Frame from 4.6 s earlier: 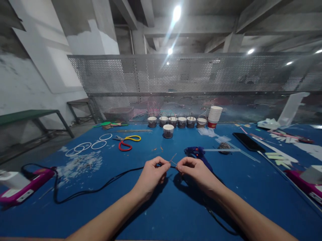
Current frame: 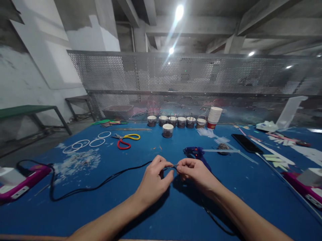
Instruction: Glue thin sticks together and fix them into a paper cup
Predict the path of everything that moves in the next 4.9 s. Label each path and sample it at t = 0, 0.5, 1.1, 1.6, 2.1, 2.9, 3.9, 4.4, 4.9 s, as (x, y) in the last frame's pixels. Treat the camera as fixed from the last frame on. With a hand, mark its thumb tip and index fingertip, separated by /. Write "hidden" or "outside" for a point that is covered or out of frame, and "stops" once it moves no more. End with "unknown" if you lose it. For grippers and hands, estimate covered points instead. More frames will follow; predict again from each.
thin grey twisted sticks: (170, 167) (170, 167) (169, 167) (167, 169) (165, 170) (158, 177) (152, 176) (152, 178) (148, 168)
left hand: (171, 169)/(175, 169) (170, 167)/(171, 174) (171, 167)/(175, 172) (170, 168)/(169, 175) (173, 168)/(176, 173) (173, 171)/(176, 170) (172, 172)/(177, 169) (168, 165)/(174, 162) (160, 153)/(161, 151)
right hand: (175, 168)/(178, 170) (176, 168)/(178, 171) (176, 166)/(178, 170) (176, 167)/(178, 171) (176, 167)/(177, 171) (175, 168)/(177, 172) (175, 167)/(176, 171) (176, 172)/(171, 164) (196, 174)/(190, 173)

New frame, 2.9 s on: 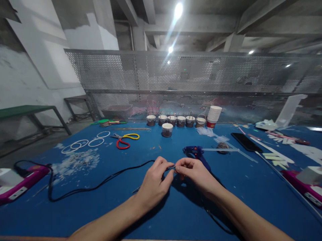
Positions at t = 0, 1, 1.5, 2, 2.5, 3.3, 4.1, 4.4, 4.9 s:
thin grey twisted sticks: (157, 177) (152, 176) (151, 178) (147, 167) (142, 171) (148, 160) stops
blue hot glue gun: (194, 151) (194, 151) (194, 151) (194, 151) (195, 152) (180, 159) (180, 162) stops
left hand: (172, 170)/(176, 170) (171, 172)/(176, 169) (168, 164)/(174, 162) (159, 153)/(160, 150) (153, 151)/(152, 146) (159, 153)/(157, 150) stops
right hand: (175, 168)/(176, 171) (174, 167)/(176, 171) (175, 172)/(170, 164) (195, 173)/(189, 173) (193, 158)/(196, 161) (174, 165)/(176, 169) (173, 166)/(179, 172) stops

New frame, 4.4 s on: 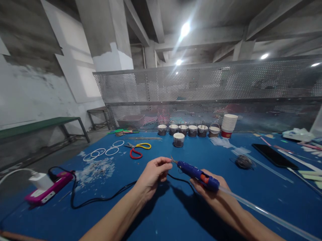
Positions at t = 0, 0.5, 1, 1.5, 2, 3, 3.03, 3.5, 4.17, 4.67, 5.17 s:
thin grey twisted sticks: (164, 170) (164, 170) (164, 170) (164, 170) (164, 170) (164, 171) (164, 171) (162, 174) (158, 185) stops
left hand: (174, 165)/(171, 163) (175, 165)/(171, 163) (174, 164)/(172, 162) (174, 163)/(172, 163) (174, 163)/(171, 163) (175, 164)/(169, 164) (175, 164)/(169, 164) (173, 162)/(167, 162) (171, 161)/(166, 162) (172, 161)/(166, 162) (168, 158)/(163, 160)

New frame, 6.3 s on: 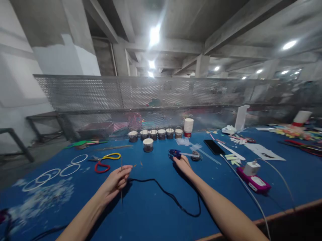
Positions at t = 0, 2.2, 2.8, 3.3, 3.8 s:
thin grey twisted sticks: (121, 180) (106, 170) (39, 180) (33, 182) (24, 184)
left hand: (133, 168)/(131, 169) (112, 162)/(110, 170) (47, 180)/(42, 179) (46, 174)/(38, 184) (42, 182)/(43, 184)
right hand: (174, 156)/(173, 159) (151, 184)/(156, 187) (144, 149)/(147, 149) (148, 146)/(148, 143) (146, 149)/(146, 149)

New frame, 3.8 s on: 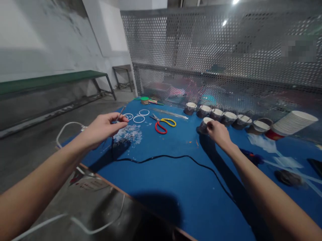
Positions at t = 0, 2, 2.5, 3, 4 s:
thin grey twisted sticks: (119, 118) (191, 196) (219, 198) (229, 184) (254, 158)
grey-wrapped paper cup: (206, 126) hidden (183, 169) (184, 165) (194, 168)
left hand: (129, 123)/(128, 123) (192, 193)/(206, 179) (171, 175)/(172, 166) (180, 178)/(181, 146) (191, 179)/(187, 158)

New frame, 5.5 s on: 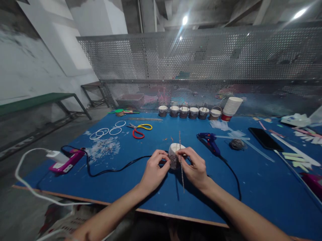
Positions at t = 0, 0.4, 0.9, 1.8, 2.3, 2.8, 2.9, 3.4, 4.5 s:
thin grey twisted sticks: (181, 161) (193, 151) (178, 164) (198, 140) (185, 138) (182, 134) (186, 131) (179, 135) (164, 137)
grey-wrapped paper cup: (176, 156) (181, 149) (173, 158) (175, 158) (173, 156) (174, 157) (174, 159) (173, 161) (173, 161)
left hand: (168, 160)/(171, 164) (158, 164)/(153, 174) (173, 165)/(172, 145) (171, 168)/(172, 148) (166, 153)/(170, 146) (169, 151)/(171, 149) (169, 151)/(171, 151) (171, 146)/(173, 149) (169, 147)/(169, 149)
right hand: (181, 156)/(175, 155) (188, 145)/(188, 144) (175, 161)/(171, 160) (192, 141)/(190, 143) (179, 143)/(178, 148) (178, 140)/(178, 145) (180, 141)/(180, 146) (175, 142)/(176, 147) (213, 145)/(214, 144)

